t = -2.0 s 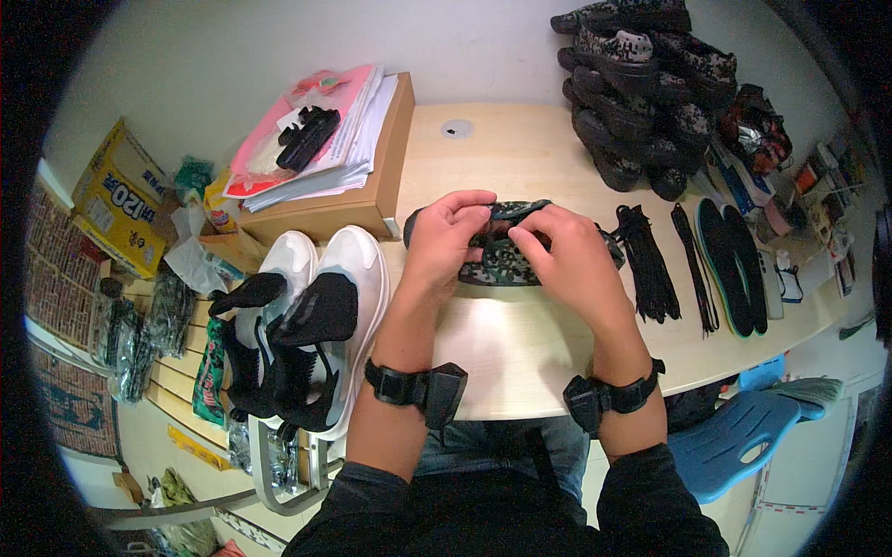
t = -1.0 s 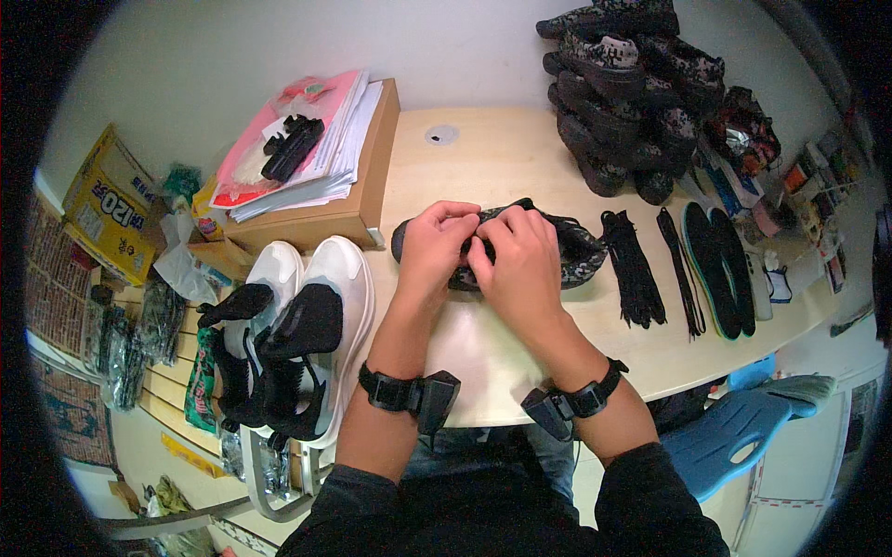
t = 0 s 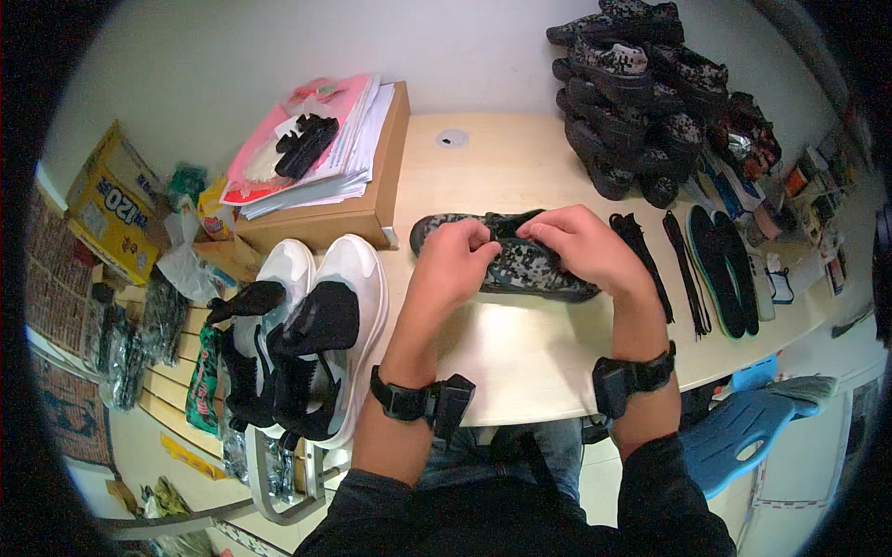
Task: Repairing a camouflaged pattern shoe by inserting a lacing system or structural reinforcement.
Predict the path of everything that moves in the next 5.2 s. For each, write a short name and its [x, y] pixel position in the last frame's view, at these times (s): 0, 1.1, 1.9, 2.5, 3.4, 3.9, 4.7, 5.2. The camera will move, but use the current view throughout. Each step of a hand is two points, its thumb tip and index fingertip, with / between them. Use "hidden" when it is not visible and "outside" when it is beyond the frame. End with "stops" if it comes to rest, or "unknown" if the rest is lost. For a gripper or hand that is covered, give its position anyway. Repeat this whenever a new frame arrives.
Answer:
black shoelace: [498, 234] [492, 244] [493, 243] [486, 242] [488, 246] [489, 244] [487, 250] [521, 238]
left hand: [494, 248]/[482, 243] [483, 253]/[470, 255] [482, 244]/[482, 241] [477, 257]/[482, 242] [483, 264]/[478, 247] [478, 264]/[472, 254] [471, 256]/[466, 252] [489, 213]/[482, 200]
right hand: [535, 224]/[528, 225] [509, 259]/[501, 255] [510, 264]/[503, 263] [503, 256]/[501, 252] [504, 261]/[496, 255] [506, 256]/[500, 252] [504, 258]/[495, 252] [562, 250]/[559, 242]

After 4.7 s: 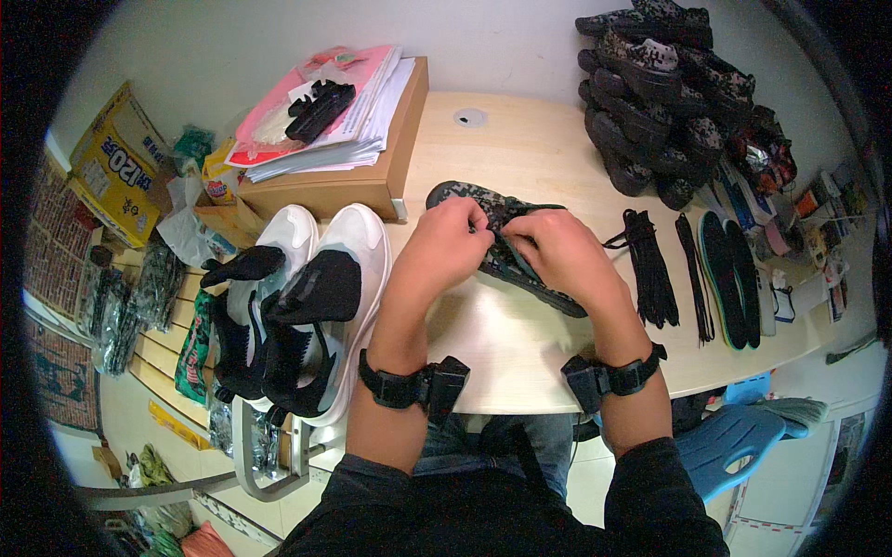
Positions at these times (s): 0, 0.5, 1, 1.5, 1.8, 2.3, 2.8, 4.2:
camouflage shoe: [513, 252] [525, 250] [521, 245] [518, 240] [517, 239] [518, 240] [519, 240] [520, 222]
black shoelace: [499, 231] [536, 222] [543, 206] [569, 192] [577, 194] [518, 203] [519, 202] [491, 257]
left hand: [482, 236]/[477, 232] [505, 194]/[498, 180] [479, 166]/[503, 186] [491, 172]/[510, 184] [490, 179]/[505, 188] [466, 168]/[508, 190] [480, 175]/[510, 188] [493, 188]/[495, 183]
right hand: [516, 241]/[507, 234] [578, 238]/[574, 230] [574, 208]/[580, 203] [710, 171]/[706, 197] [704, 185]/[699, 203] [559, 195]/[566, 177] [559, 207]/[564, 201] [489, 242]/[490, 268]

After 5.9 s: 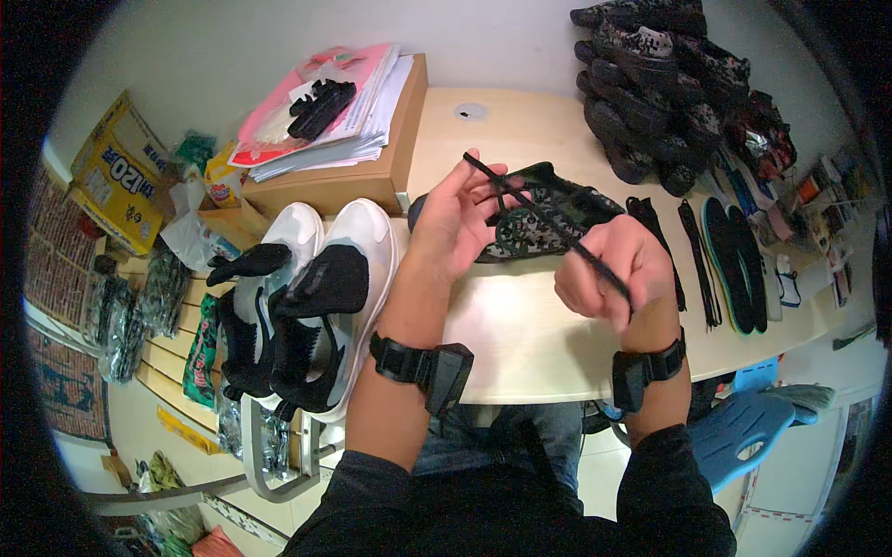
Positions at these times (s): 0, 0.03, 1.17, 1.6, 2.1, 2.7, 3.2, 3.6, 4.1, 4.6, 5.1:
black shoelace: [527, 203] [527, 205] [469, 222] [472, 204] [475, 201] [475, 200] [473, 200] [477, 200] [474, 201] stops
left hand: [463, 150]/[504, 172] [462, 149]/[504, 171] [436, 145]/[504, 172] [430, 145]/[502, 172] [434, 146]/[500, 172] [438, 146]/[504, 172] [438, 148]/[501, 172] [443, 146]/[502, 171] [447, 148]/[497, 172] [454, 152]/[501, 174] [456, 154]/[498, 172]
right hand: [653, 310]/[629, 328] [634, 318]/[613, 329] [527, 328]/[535, 323] [520, 242]/[525, 229] [528, 212]/[534, 199] [533, 218]/[540, 208] [529, 219]/[535, 204] [528, 219]/[534, 203] [521, 220]/[525, 205] [523, 219]/[528, 201] [532, 192]/[531, 201]

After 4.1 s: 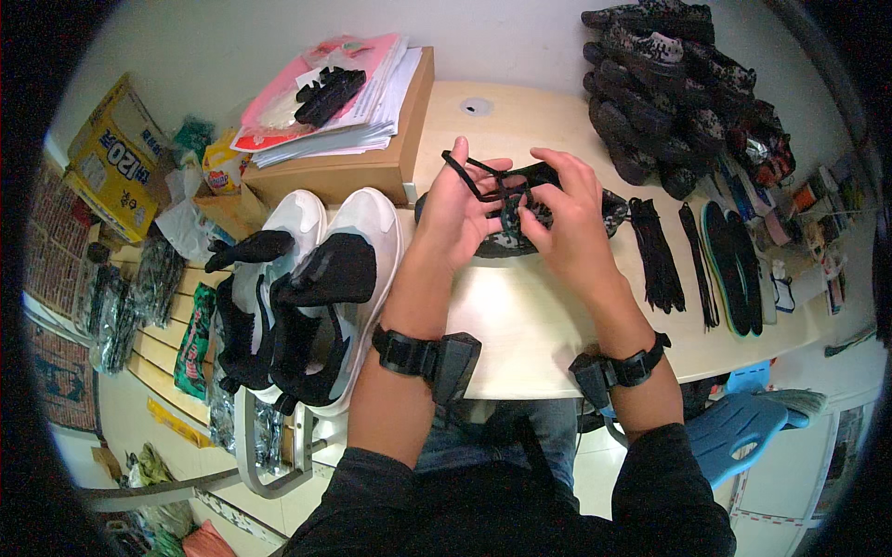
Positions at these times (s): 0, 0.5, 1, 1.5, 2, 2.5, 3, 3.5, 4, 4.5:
black shoelace: [484, 194] [489, 200] [485, 199] [501, 186] [592, 192] [516, 196] [512, 185] [506, 201] stops
left hand: [458, 139]/[507, 166] [465, 143]/[510, 168] [467, 145]/[507, 166] [483, 152]/[510, 169] [495, 182]/[515, 170] [499, 172]/[519, 169] [510, 184]/[516, 159] [495, 218]/[489, 211] [487, 220]/[484, 209] [490, 214]/[490, 201]
right hand: [529, 214]/[534, 199] [531, 213]/[537, 196] [542, 187]/[539, 196] [567, 167]/[558, 163] [711, 174]/[722, 173] [537, 205]/[550, 192] [547, 190]/[538, 190] [514, 223]/[507, 222] [512, 219]/[510, 221] [517, 221]/[517, 214]

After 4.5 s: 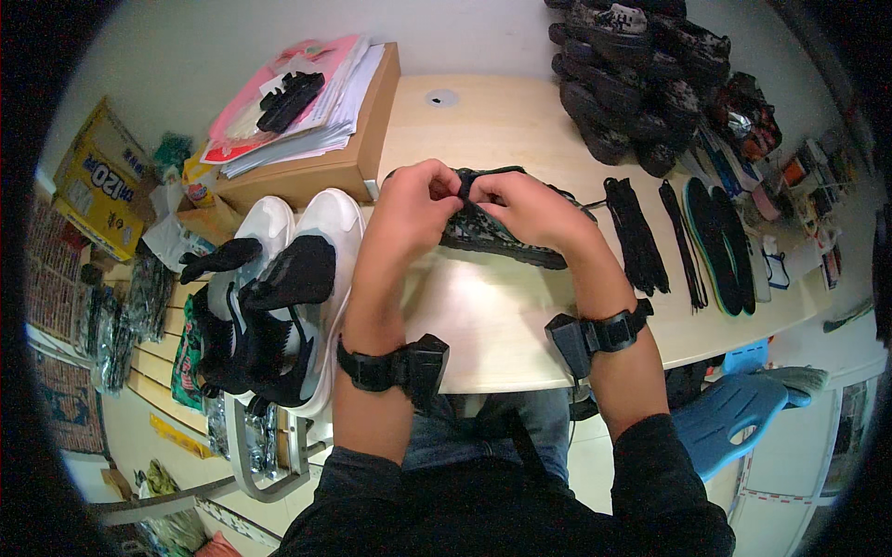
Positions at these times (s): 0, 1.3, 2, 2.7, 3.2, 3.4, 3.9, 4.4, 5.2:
camouflage shoe: [486, 219] [483, 217] [481, 219] [494, 231] [500, 210] [503, 214] [506, 224] [503, 224] [512, 224]
black shoelace: [466, 189] [469, 192] [483, 199] [478, 200] [523, 178] [540, 175] [531, 159] [545, 162] [553, 168]
left hand: [452, 206]/[452, 193] [459, 211]/[449, 205] [459, 190]/[457, 161] [453, 139]/[493, 168] [475, 136]/[498, 150] [495, 156]/[516, 160] [522, 190]/[530, 193] [521, 187]/[530, 194] [498, 177]/[508, 182]
right hand: [481, 211]/[481, 204] [482, 209]/[481, 208] [503, 213]/[503, 201] [502, 225]/[517, 227] [555, 159]/[567, 166] [561, 150]/[573, 158] [543, 157]/[538, 136] [580, 144]/[575, 126] [624, 166]/[624, 165]

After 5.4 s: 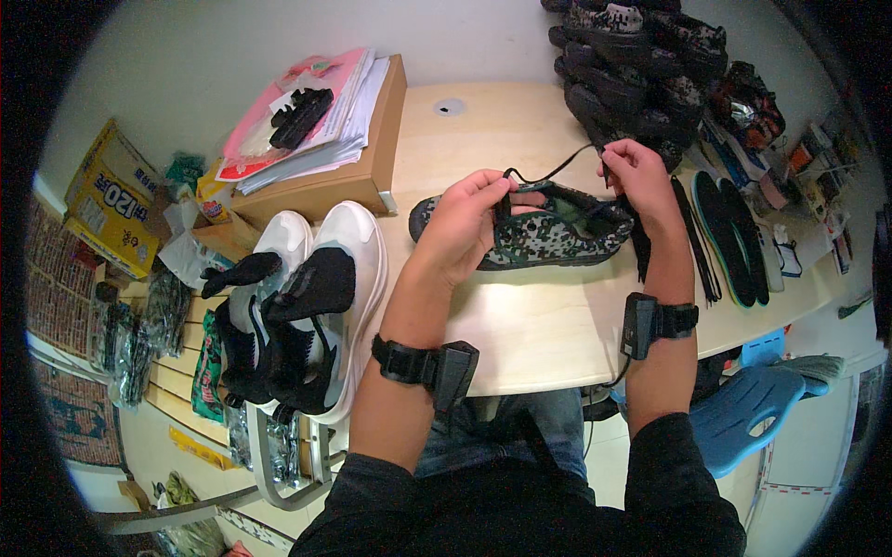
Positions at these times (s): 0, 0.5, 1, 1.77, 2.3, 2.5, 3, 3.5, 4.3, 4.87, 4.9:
black shoelace: [557, 168] [562, 184] [523, 179] [544, 181] [525, 190] [526, 185] [560, 172] [565, 169] [566, 180] [542, 183] [541, 182]
right hand: [606, 157]/[602, 160] [629, 163]/[631, 155] [541, 177]/[537, 172] [578, 180]/[577, 176] [534, 196]/[529, 185] [543, 183]/[541, 178] [615, 155]/[616, 151] [633, 158]/[636, 160] [635, 180]/[638, 183] [591, 147]/[583, 149] [585, 149]/[577, 150]

